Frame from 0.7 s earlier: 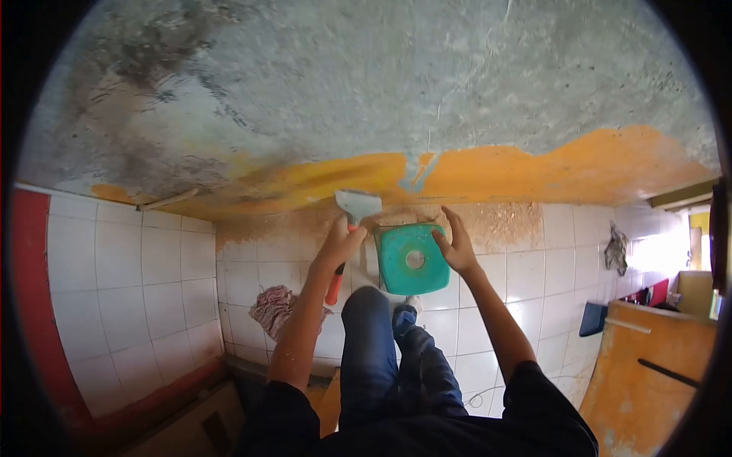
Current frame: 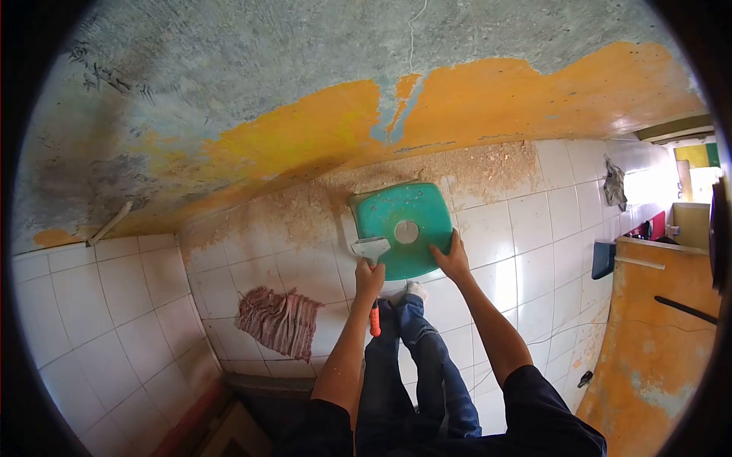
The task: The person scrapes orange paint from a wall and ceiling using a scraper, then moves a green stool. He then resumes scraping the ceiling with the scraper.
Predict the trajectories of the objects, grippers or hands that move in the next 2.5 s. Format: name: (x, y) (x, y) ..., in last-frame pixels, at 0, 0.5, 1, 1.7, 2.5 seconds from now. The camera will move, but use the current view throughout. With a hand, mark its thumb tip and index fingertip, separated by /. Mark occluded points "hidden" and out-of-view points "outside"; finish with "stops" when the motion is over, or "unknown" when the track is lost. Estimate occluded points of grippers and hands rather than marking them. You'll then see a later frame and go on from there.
metal scraper with orange and black handle: (372, 263) (367, 296) (355, 304) (108, 291) hidden
green plastic stool: (404, 231) (397, 258) (397, 269) (400, 247) (400, 247)
left hand: (378, 264)/(374, 252) (373, 292)/(368, 286) (363, 300)/(359, 293) (134, 203)/(151, 124) unknown
right hand: (433, 247)/(457, 228) (427, 279)/(449, 256) (433, 289)/(456, 266) (568, 228)/(592, 107) unknown

